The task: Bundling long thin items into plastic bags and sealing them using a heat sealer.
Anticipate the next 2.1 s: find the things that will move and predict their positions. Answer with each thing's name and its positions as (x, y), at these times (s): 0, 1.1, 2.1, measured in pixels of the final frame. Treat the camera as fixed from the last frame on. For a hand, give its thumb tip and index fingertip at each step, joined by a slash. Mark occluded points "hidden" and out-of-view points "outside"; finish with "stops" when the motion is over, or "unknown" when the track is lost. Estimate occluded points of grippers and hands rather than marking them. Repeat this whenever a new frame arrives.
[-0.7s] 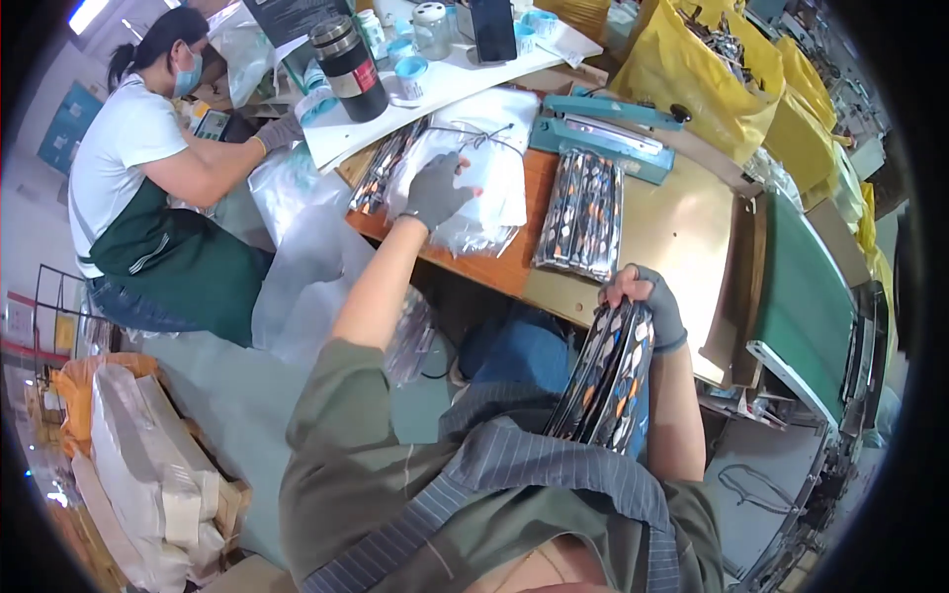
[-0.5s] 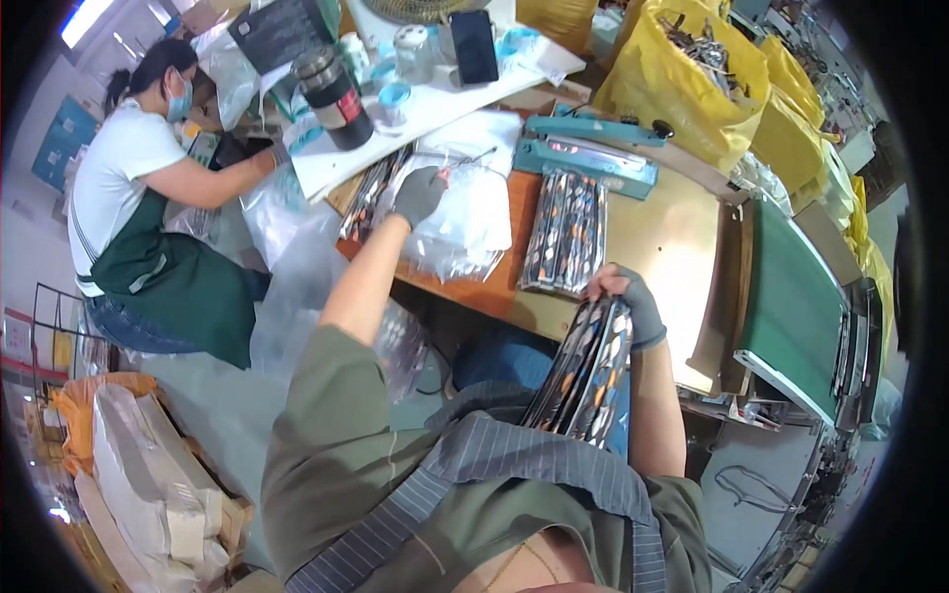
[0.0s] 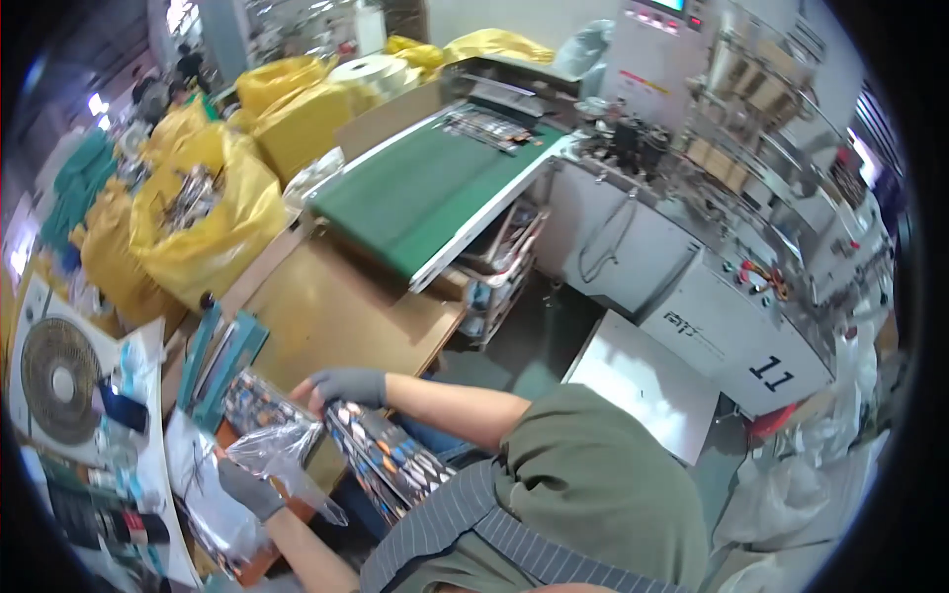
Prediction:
bundle of long thin patterned packets: (385, 455) (310, 340) (283, 338)
clear plastic bag: (279, 457) (330, 349) (290, 339)
left hand: (226, 442)/(240, 435) (279, 365)/(273, 370) (236, 332)/(241, 323)
right hand: (314, 410)/(304, 413) (324, 299)/(326, 288) (305, 247)/(303, 243)

